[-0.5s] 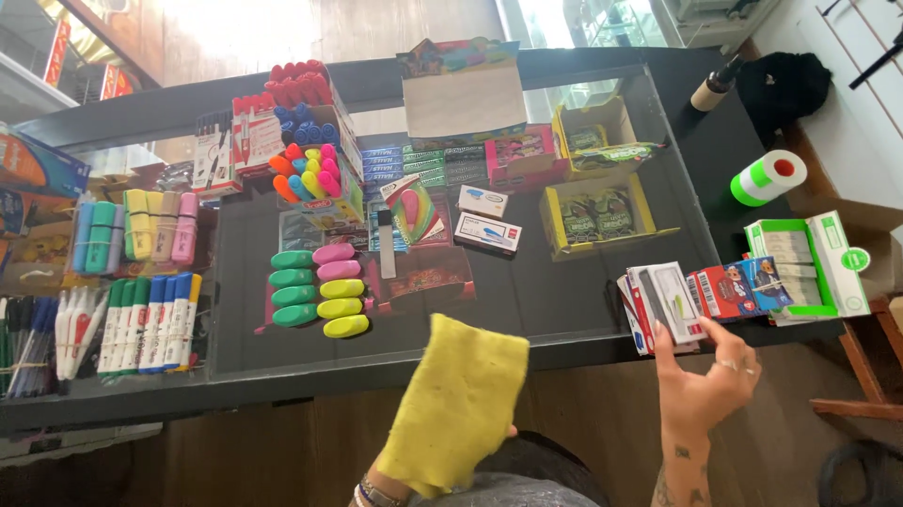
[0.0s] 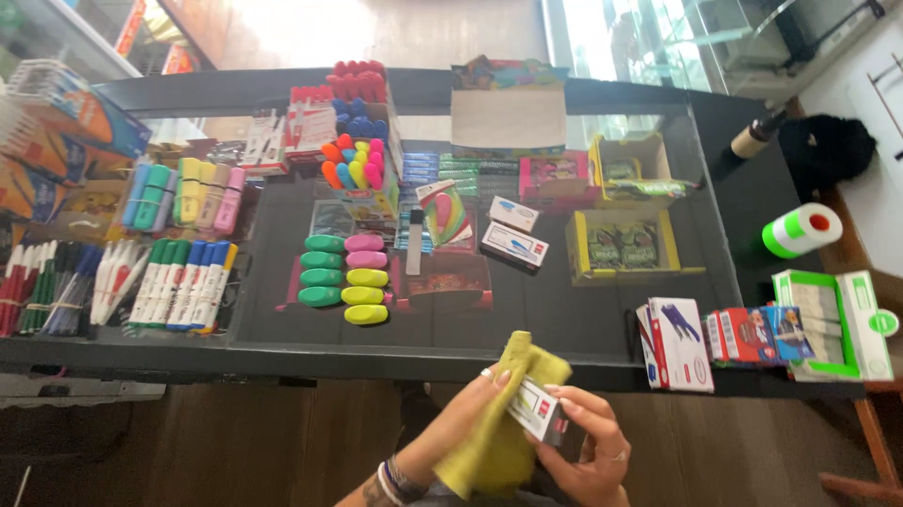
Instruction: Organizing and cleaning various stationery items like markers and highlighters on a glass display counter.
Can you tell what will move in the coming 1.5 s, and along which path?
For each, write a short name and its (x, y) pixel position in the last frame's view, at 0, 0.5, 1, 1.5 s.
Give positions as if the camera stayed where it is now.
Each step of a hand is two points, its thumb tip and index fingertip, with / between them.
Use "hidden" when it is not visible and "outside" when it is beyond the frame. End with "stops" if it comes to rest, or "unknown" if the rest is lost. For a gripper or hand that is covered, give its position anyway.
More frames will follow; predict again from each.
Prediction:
yellow cleaning cloth: (497, 422) (493, 398) (479, 400) (456, 393)
small white staple box with red logo: (538, 410) (491, 396) (520, 398) (538, 316)
left hand: (519, 345)/(531, 381) (484, 375)/(506, 378) (472, 392)/(492, 348) (434, 365)/(451, 349)
right hand: (531, 439)/(568, 408) (489, 409)/(487, 382) (493, 399)/(514, 365) (529, 334)/(548, 297)

